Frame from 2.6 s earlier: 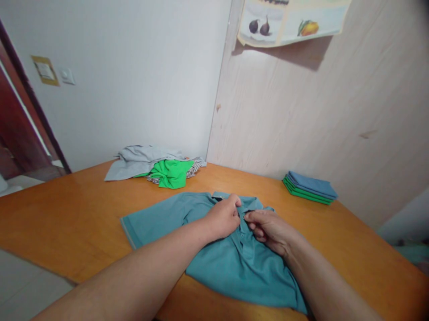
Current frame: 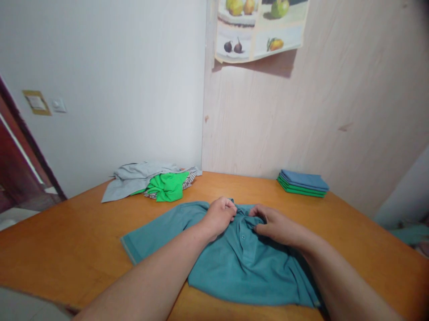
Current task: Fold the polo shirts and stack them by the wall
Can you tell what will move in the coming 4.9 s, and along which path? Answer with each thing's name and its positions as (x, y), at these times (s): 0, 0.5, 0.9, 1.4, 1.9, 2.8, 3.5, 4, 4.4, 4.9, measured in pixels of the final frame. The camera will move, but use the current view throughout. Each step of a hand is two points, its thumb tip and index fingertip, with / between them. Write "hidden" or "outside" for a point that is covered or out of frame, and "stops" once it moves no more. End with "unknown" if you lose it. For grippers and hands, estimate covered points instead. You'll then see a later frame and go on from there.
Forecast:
left hand: (235, 212)/(236, 212) (237, 205)/(235, 204) (243, 209)/(240, 207) (247, 213)/(244, 211) (247, 214)/(245, 213) (240, 217)/(239, 212) (240, 216)/(237, 205) (242, 219)/(240, 204) (242, 215)/(236, 200) (243, 215)/(238, 200)
right hand: (259, 229)/(250, 222) (254, 207)/(246, 206) (246, 215)/(240, 216) (249, 209)/(249, 211) (247, 209)/(250, 213) (245, 213)/(247, 210) (244, 213)/(245, 205) (246, 214)/(249, 211) (245, 212)/(250, 209) (245, 211)/(248, 215)

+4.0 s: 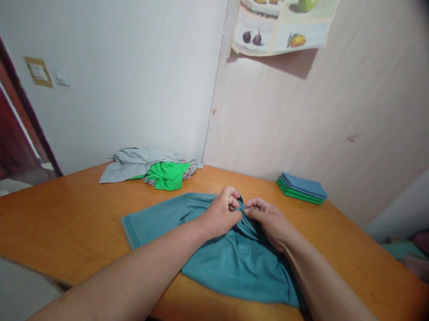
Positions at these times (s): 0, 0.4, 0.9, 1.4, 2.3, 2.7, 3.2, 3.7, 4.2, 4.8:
teal polo shirt: (232, 265) (232, 264) (231, 263) (232, 262) (231, 260) (233, 260) (232, 256) (232, 255) (235, 249) (241, 212)
left hand: (240, 215)/(240, 200) (240, 211)/(236, 196) (242, 212)/(239, 196) (235, 194)/(230, 208) (227, 189)/(222, 201) (232, 197)/(227, 201) (221, 182)/(214, 190) (213, 180)/(207, 187) (193, 205)/(188, 204) (182, 146)/(179, 150)
right hand: (245, 211)/(247, 209) (244, 209)/(248, 207) (245, 208)/(247, 213) (261, 195)/(253, 207) (262, 207)/(260, 206) (271, 194)/(271, 189) (273, 199)/(271, 202) (267, 216)/(269, 219) (281, 198)/(282, 200) (357, 181)/(356, 184)

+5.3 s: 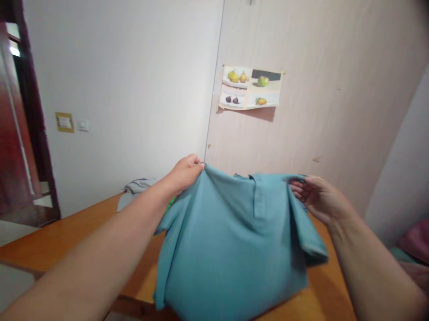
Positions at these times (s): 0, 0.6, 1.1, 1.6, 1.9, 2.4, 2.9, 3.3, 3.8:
teal polo shirt: (238, 245) (243, 227) (242, 226) (238, 252) (237, 258) (243, 271) (245, 279) (236, 270) (236, 263)
left hand: (203, 165)/(201, 166) (205, 231)/(203, 229) (206, 240)/(203, 245) (193, 238)/(188, 245) (194, 271)/(194, 243) (192, 269)/(193, 252) (188, 291)/(192, 266) (202, 233)/(201, 224) (190, 191)/(186, 187)
right hand: (303, 180)/(302, 182) (288, 226)/(286, 225) (276, 256)/(274, 247) (290, 256)/(287, 255) (294, 280)/(290, 263) (307, 289)/(301, 277) (311, 287)/(305, 280) (286, 249)/(286, 251) (319, 220)/(319, 222)

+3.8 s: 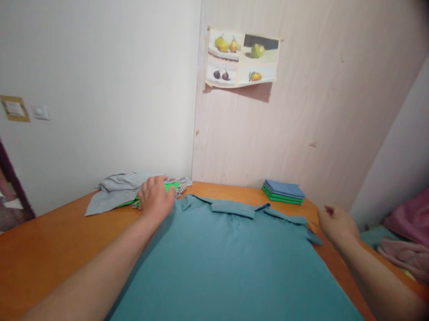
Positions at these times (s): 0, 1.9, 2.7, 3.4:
teal polo shirt: (229, 266) (242, 259) (242, 261) (234, 249)
left hand: (173, 187)/(169, 182) (218, 210)/(213, 203) stops
right hand: (317, 209)/(316, 211) (304, 222)/(308, 228) (313, 224)/(316, 220) (262, 204)/(268, 211)

